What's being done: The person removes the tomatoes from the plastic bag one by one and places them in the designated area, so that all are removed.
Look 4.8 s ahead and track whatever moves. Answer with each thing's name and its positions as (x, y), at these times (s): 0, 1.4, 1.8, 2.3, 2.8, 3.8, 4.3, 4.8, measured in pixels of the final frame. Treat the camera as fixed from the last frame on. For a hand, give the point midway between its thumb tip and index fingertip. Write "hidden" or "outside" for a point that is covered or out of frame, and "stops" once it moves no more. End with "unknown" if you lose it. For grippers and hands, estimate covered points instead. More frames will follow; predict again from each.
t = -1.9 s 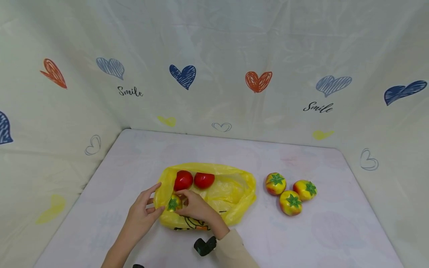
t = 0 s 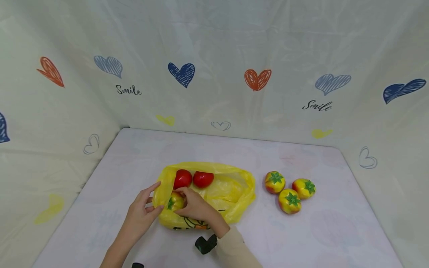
yellow-red tomato with green stem: (176, 201) (225, 190) (243, 191) (261, 193) (266, 198) (271, 203) stops
right hand: (171, 204) (226, 192) (245, 192) (264, 194) (270, 200) (277, 206) (279, 205) (277, 202)

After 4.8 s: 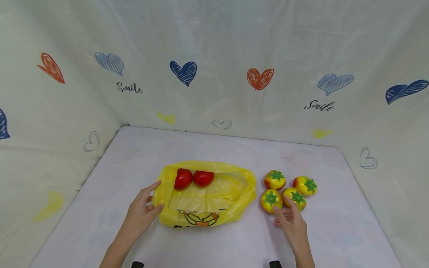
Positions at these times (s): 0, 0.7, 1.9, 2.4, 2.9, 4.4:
yellow-red tomato with green stem: (204, 178) (204, 178) (204, 178) (201, 175) (200, 175) (197, 184)
right hand: (278, 202) (253, 188) (207, 177) (198, 179) (194, 177) (192, 186)

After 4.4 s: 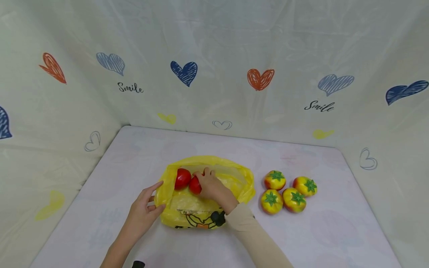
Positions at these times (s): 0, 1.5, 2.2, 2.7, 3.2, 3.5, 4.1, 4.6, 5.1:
yellow-red tomato with green stem: (197, 184) (211, 187) (241, 188) (276, 194) (307, 200) (318, 204) (321, 209) stops
right hand: (192, 186) (208, 184) (243, 186) (284, 192) (318, 200) (332, 204) (337, 210) (333, 212) (333, 212)

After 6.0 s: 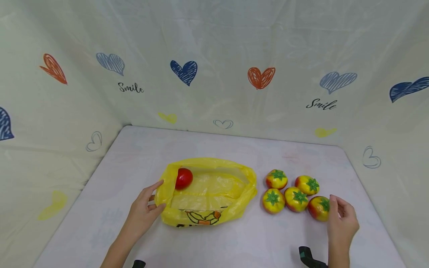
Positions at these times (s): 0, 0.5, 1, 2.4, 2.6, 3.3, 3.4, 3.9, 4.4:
right hand: (336, 198) (301, 181) (254, 172) (184, 188) (181, 188) (177, 183) stops

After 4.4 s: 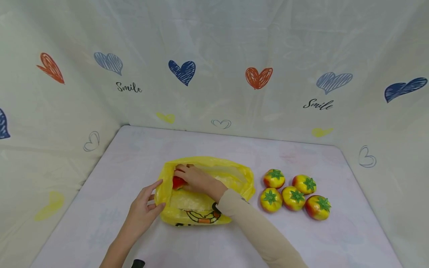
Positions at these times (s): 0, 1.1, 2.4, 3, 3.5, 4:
yellow-red tomato with green stem: (180, 179) (192, 188) (257, 197) (290, 218) (304, 224) hidden
right hand: (172, 182) (186, 189) (263, 196) (299, 219) (313, 229) unknown

